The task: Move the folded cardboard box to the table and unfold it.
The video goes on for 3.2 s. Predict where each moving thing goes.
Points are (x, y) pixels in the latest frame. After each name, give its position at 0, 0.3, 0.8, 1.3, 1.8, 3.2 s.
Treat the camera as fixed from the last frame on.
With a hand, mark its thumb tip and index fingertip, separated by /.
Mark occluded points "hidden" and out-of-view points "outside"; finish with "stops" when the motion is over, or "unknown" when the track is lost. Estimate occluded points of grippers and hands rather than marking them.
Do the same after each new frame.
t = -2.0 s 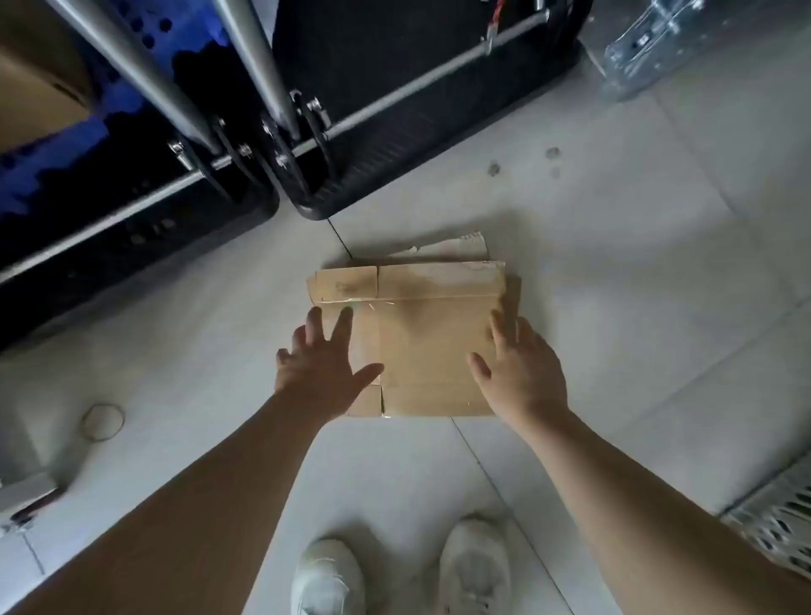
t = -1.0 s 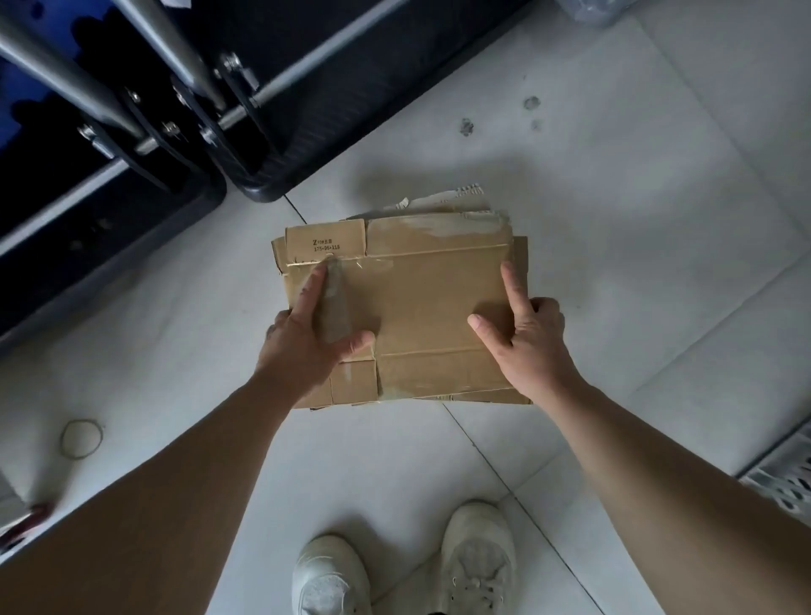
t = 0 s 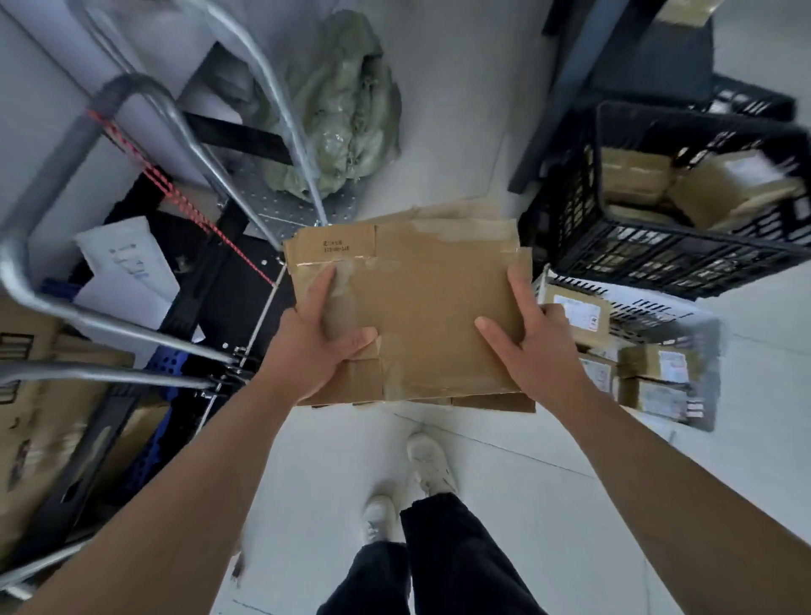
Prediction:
small brown cardboard box: (408, 312) (615, 401) outside outside hidden outside
stack of flattened cardboard boxes: (412, 308) (619, 395) outside outside hidden outside
left hand: (376, 326)/(331, 259) (571, 411)/(517, 280) outside unknown
right hand: (480, 315)/(515, 260) (730, 440)/outside outside unknown

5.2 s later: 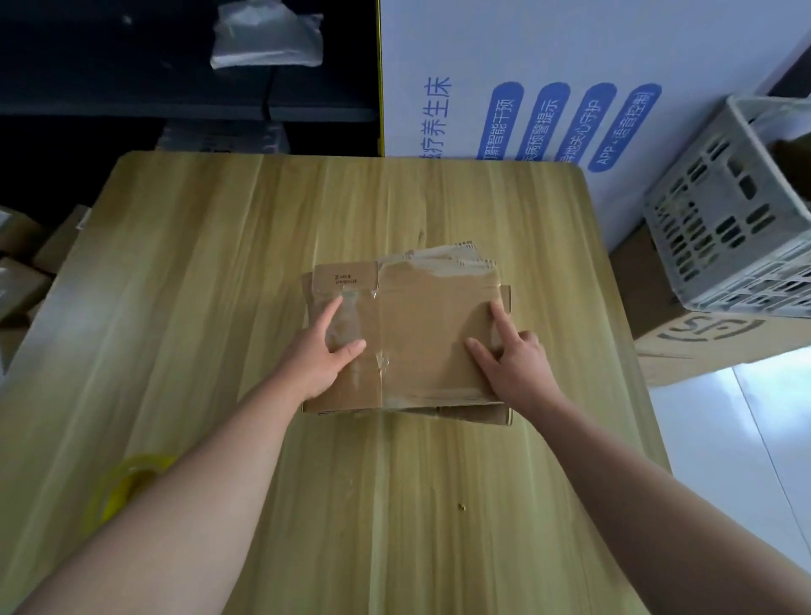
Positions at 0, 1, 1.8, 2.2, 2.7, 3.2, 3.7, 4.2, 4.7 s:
small brown cardboard box: (408, 336) (402, 302) (402, 302) (400, 299) (406, 293) (410, 431) (431, 447) (441, 479) (448, 494)
stack of flattened cardboard boxes: (411, 335) (397, 275) (397, 351) stops
left hand: (365, 338)/(339, 290) (356, 304)/(340, 273) (355, 356)/(324, 321) (355, 354)/(320, 316) (360, 344)/(330, 296) (352, 462)/(307, 435) (371, 448)/(328, 477) (351, 438)/(324, 497) (345, 444)/(338, 468)
right hand: (469, 335)/(495, 296) (459, 307)/(480, 279) (458, 349)/(479, 313) (461, 351)/(475, 323) (491, 336)/(491, 299) (507, 435)/(499, 386) (531, 444)/(492, 415) (527, 435)/(558, 372) (538, 476)/(542, 441)

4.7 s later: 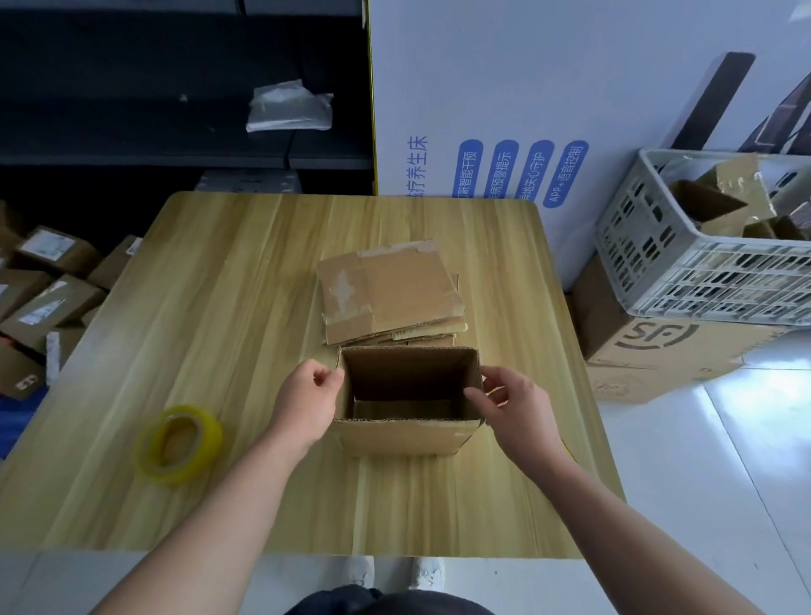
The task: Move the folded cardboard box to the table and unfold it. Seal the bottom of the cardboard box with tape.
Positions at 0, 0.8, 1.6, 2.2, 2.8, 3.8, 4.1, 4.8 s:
small brown cardboard box: (408, 402) (397, 402) (401, 399) (401, 399) (402, 406) (395, 406) stops
left hand: (336, 366)/(331, 385) (345, 381)/(338, 374) (366, 391)/(373, 390) (364, 398)/(359, 380) (365, 397)/(361, 382) (362, 393)/(356, 392) (361, 390)/(352, 389) (261, 419)/(250, 405)
right hand: (470, 386)/(476, 368) (454, 386)/(456, 367) (458, 392)/(449, 368) (488, 370)/(477, 362) (437, 423)/(445, 375) (434, 415)/(442, 377) (433, 408)/(439, 377) (378, 403)/(389, 360)

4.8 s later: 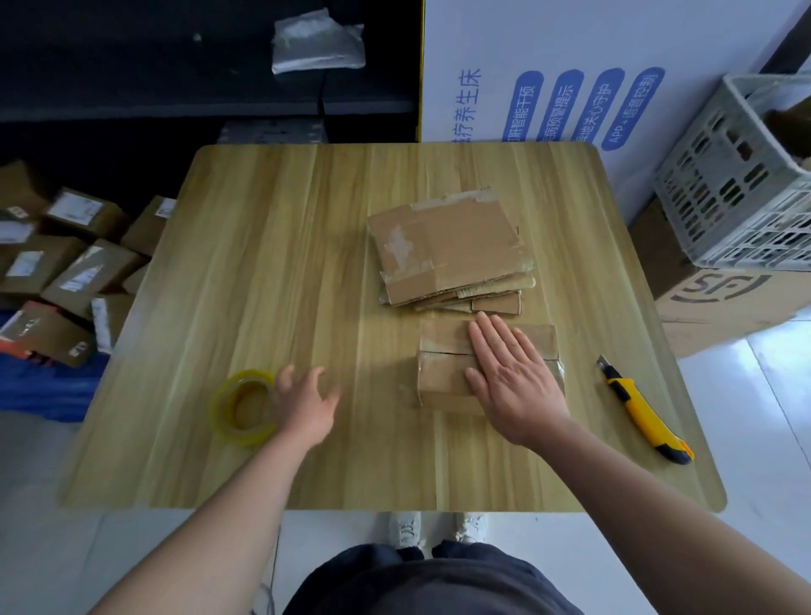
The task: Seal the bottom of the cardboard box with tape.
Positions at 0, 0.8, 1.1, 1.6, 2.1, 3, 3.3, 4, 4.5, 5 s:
small brown cardboard box: (484, 365) (479, 374) (483, 379) (489, 381) (492, 377) (489, 378) (489, 381) (490, 383) (496, 379) (496, 379)
yellow packing tape roll: (247, 407) (371, 316) (446, 328) (456, 309) (460, 305) (475, 312) (475, 316) (469, 319) (492, 323) (507, 320)
left hand: (335, 383)/(319, 369) (374, 333)/(359, 336) (442, 344)/(424, 341) (468, 310)/(430, 279) (422, 263)/(434, 255) (417, 269)/(425, 278) (418, 286)/(427, 275) (417, 276)/(412, 266) (414, 305)/(411, 293) (426, 329)/(426, 315)
right hand: (470, 365)/(476, 320) (468, 362)/(472, 316) (472, 358)/(471, 316) (480, 342)/(463, 328) (486, 327)/(464, 319) (503, 336)/(496, 304) (500, 339)/(498, 301) (490, 356)/(490, 313) (518, 332)/(511, 300) (528, 349)/(526, 302)

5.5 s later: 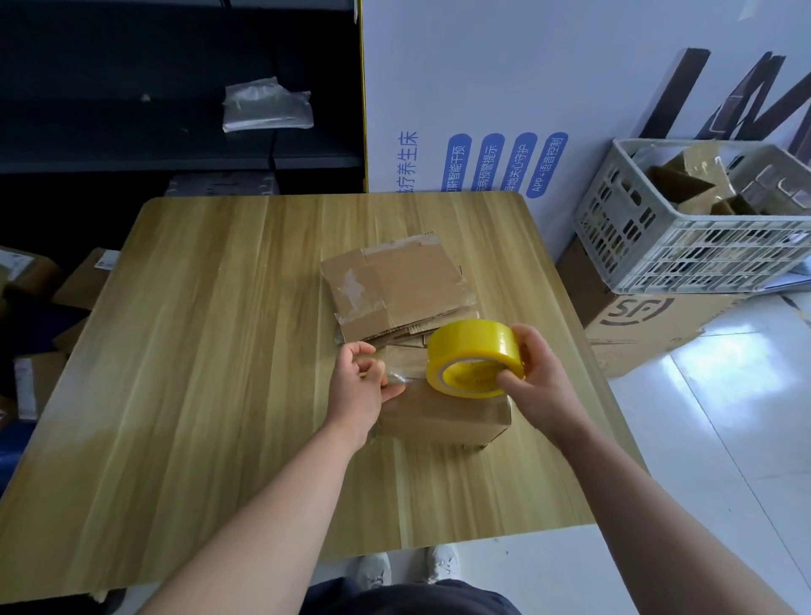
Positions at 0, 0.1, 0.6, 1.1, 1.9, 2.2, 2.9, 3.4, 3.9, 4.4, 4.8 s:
small brown cardboard box: (441, 402) (441, 402) (441, 402) (441, 402) (447, 400) (448, 399) (456, 393) (446, 389) (428, 374) (442, 377) (464, 378)
yellow packing tape roll: (474, 359) (468, 360) (481, 362) (483, 364) (483, 365) (492, 361) (555, 401) (530, 422) (502, 437) (509, 436) (518, 439)
left hand: (376, 364)/(375, 351) (372, 365)/(373, 351) (356, 365)/(352, 351) (371, 363)/(369, 355) (409, 425)/(406, 335) (408, 423)/(415, 339) (407, 424)/(413, 340) (388, 417)/(407, 337) (418, 350)/(378, 315) (453, 362)/(402, 321) (475, 383)/(440, 347)
right hand: (499, 378)/(495, 339) (484, 384)/(487, 351) (502, 378)/(508, 349) (503, 383)/(509, 357) (501, 384)/(507, 359) (515, 381)/(514, 349) (576, 409)/(569, 371) (548, 433)/(537, 396) (506, 427)/(507, 416) (513, 429)/(513, 431) (526, 431)/(524, 435)

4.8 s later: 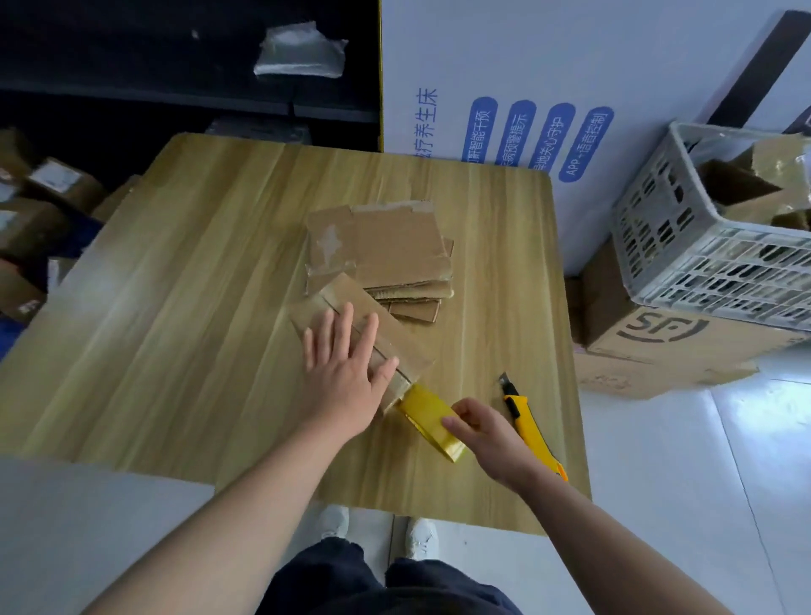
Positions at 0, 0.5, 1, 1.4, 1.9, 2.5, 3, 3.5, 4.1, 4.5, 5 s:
small brown cardboard box: (362, 341) (370, 335) (374, 329) (374, 329) (374, 329) (374, 329) (374, 329) (378, 327) (375, 327) (377, 329) (334, 357)
yellow packing tape roll: (433, 422) (428, 427) (422, 423) (422, 423) (399, 425) (393, 430) (380, 432) (353, 479) (318, 439) (283, 377) (258, 309)
yellow and black utility knife: (531, 429) (531, 429) (531, 429) (531, 429) (511, 420) (455, 373) (470, 409) stops
left hand: (392, 353)/(371, 311) (395, 373)/(365, 335) (385, 384)/(390, 403) (412, 397)/(388, 401) (390, 393)/(386, 384) (388, 382)/(381, 380) (383, 385)/(376, 389) (368, 422)/(361, 426) (319, 392)/(312, 397) (262, 326)/(266, 334) (240, 252)/(247, 260)
right hand: (441, 415)/(444, 420) (436, 419)/(438, 430) (433, 416)/(429, 423) (442, 418)/(437, 411) (512, 434)/(513, 405) (447, 374)/(444, 376) (479, 421)/(468, 395) (397, 369)/(393, 336) (372, 375)/(398, 340) (373, 315)/(401, 262) (352, 336)/(379, 298)

